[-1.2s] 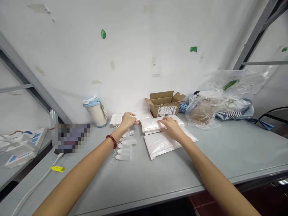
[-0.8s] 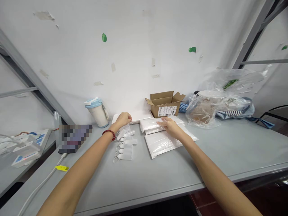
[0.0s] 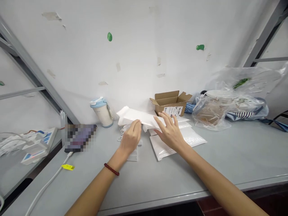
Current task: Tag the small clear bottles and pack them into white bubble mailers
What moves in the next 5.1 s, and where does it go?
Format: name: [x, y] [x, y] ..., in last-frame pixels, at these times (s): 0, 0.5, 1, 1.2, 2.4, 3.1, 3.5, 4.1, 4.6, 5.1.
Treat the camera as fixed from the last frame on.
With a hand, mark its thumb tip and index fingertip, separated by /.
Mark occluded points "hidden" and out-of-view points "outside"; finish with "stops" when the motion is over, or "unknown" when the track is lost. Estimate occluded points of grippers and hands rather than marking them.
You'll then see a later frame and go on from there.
white bubble mailer: [143, 118] [155, 123] [162, 129] [167, 133] [170, 131] [171, 132] [170, 132] [170, 133] [170, 132] [168, 134]
small clear tagged bottle: hidden hidden hidden hidden [130, 129] [125, 122] [136, 120] [144, 125] hidden hidden
left hand: [139, 127]/[143, 123] [135, 123]/[134, 118] [142, 127]/[140, 121] [145, 130]/[145, 126] [129, 133]/[129, 129] [123, 125]/[123, 121] [125, 119]/[125, 117] [142, 129]/[142, 126] [135, 133]/[137, 131] [139, 135]/[142, 132]
right hand: [157, 128]/[154, 117] [168, 127]/[158, 119] [158, 136]/[150, 122] [156, 139]/[152, 120] [160, 129]/[157, 121] [160, 130]/[157, 121] [158, 131]/[156, 122] [157, 132]/[156, 123] [159, 129]/[159, 120] [158, 130]/[157, 122]

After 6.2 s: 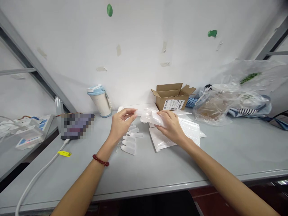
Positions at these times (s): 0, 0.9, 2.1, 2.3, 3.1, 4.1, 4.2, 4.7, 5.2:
white bubble mailer: [172, 125] [173, 128] [171, 124] [171, 123] [172, 127] [174, 129] [174, 128] [169, 130] [163, 125]
small clear tagged bottle: [144, 113] [151, 120] hidden hidden hidden hidden hidden hidden hidden
small clear tagged bottle: hidden hidden [133, 129] [134, 129] [145, 121] hidden hidden hidden hidden
left hand: [137, 115]/[137, 111] [145, 122]/[151, 122] [132, 126]/[134, 127] [130, 132]/[130, 135] [142, 122]/[143, 124] [148, 129]/[152, 132] [144, 121]/[146, 121] [148, 131]/[145, 133] [144, 121]/[142, 126]
right hand: [156, 123]/[156, 115] [155, 126]/[154, 118] [156, 125]/[155, 113] [158, 126]/[158, 112] [155, 129]/[153, 117] [156, 133]/[150, 121] [156, 130]/[152, 118] [151, 135]/[149, 122] [156, 126]/[148, 116]

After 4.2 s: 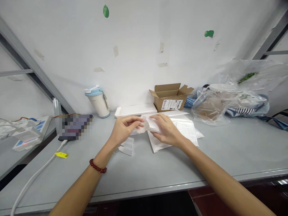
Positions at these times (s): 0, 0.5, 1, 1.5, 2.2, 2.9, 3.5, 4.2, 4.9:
white bubble mailer: [171, 128] [166, 131] [160, 126] [159, 129] [168, 124] [169, 122] [177, 127] [178, 122] [178, 121]
left hand: [141, 122]/[143, 122] [145, 132]/[143, 134] [141, 122]/[140, 127] [137, 119]/[134, 131] [142, 121]/[145, 121] [149, 133]/[151, 133] [159, 138]/[153, 147] [154, 137]/[153, 140] [157, 140]/[153, 148]
right hand: [153, 131]/[149, 119] [149, 135]/[146, 123] [154, 127]/[146, 117] [155, 131]/[145, 124] [159, 128]/[150, 128] [149, 128]/[160, 135] [148, 127]/[159, 127] [149, 119]/[153, 121] [148, 120]/[153, 122]

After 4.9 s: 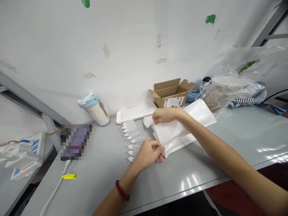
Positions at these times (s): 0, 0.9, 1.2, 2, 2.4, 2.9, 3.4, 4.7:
white bubble mailer: [184, 123] [181, 129] [182, 136] stops
white bubble mailer: [137, 113] [137, 113] [137, 113] [136, 113] [135, 114] [160, 123] [169, 120] [173, 121]
small clear tagged bottle: hidden hidden hidden hidden [137, 141] [137, 141] [137, 141] [131, 127]
left hand: [167, 147]/[164, 156] [169, 151]/[166, 161] [159, 139]/[159, 150] [136, 122]/[140, 131] [102, 120]/[113, 122] [137, 128]/[137, 127] [135, 128]/[135, 132] [130, 130]/[128, 131]
right hand: [153, 125]/[158, 126] [160, 127]/[159, 125] [149, 113]/[152, 116] [157, 111]/[153, 112] [156, 105]/[150, 110] [154, 135]/[145, 119] [158, 127]/[151, 119] [159, 126]/[155, 119]

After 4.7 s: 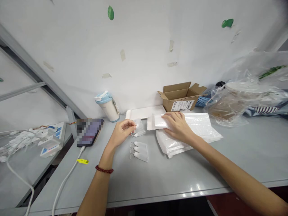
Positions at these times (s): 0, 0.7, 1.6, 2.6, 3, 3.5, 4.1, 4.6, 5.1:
small clear tagged bottle: [139, 124] [151, 127] hidden hidden hidden hidden hidden hidden hidden
small clear tagged bottle: hidden hidden [139, 130] [143, 130] [149, 133] hidden hidden hidden hidden
small clear tagged bottle: hidden hidden hidden hidden hidden hidden [137, 123] [137, 124] [143, 126]
left hand: [137, 126]/[135, 127] [147, 128]/[149, 128] [132, 130]/[130, 132] [137, 132]/[135, 134] [146, 134]/[146, 137] [154, 134]/[155, 142] [130, 127]/[130, 127] [132, 128]/[131, 129] [137, 127]/[135, 129]
right hand: [165, 127]/[162, 119] [164, 129]/[160, 120] [164, 128]/[161, 120] [163, 131]/[161, 122] [162, 134]/[160, 125] [162, 134]/[158, 126] [161, 129]/[160, 122] [161, 129]/[160, 123] [162, 128]/[161, 121]

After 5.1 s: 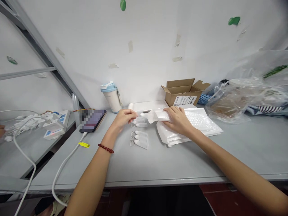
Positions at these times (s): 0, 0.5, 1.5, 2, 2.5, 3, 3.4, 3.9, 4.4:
white bubble mailer: [180, 118] [180, 118] [178, 117] [170, 114] [171, 115] [172, 114] [169, 118] [168, 121] [178, 115]
small clear tagged bottle: [145, 115] [151, 118] hidden hidden hidden hidden hidden hidden hidden
left hand: [139, 115]/[137, 118] [147, 118]/[145, 120] [156, 122]/[156, 120] [147, 112]/[147, 113] [154, 118]/[155, 119] [153, 117]/[152, 120] [158, 122]/[154, 121] [150, 124]/[148, 124] [152, 112]/[154, 118]
right hand: [164, 119]/[163, 112] [163, 119]/[163, 112] [161, 122]/[160, 116] [166, 120]/[163, 107] [168, 118]/[163, 111] [170, 117]/[161, 106] [166, 121]/[155, 113] [164, 125]/[149, 121] [168, 117]/[159, 118]

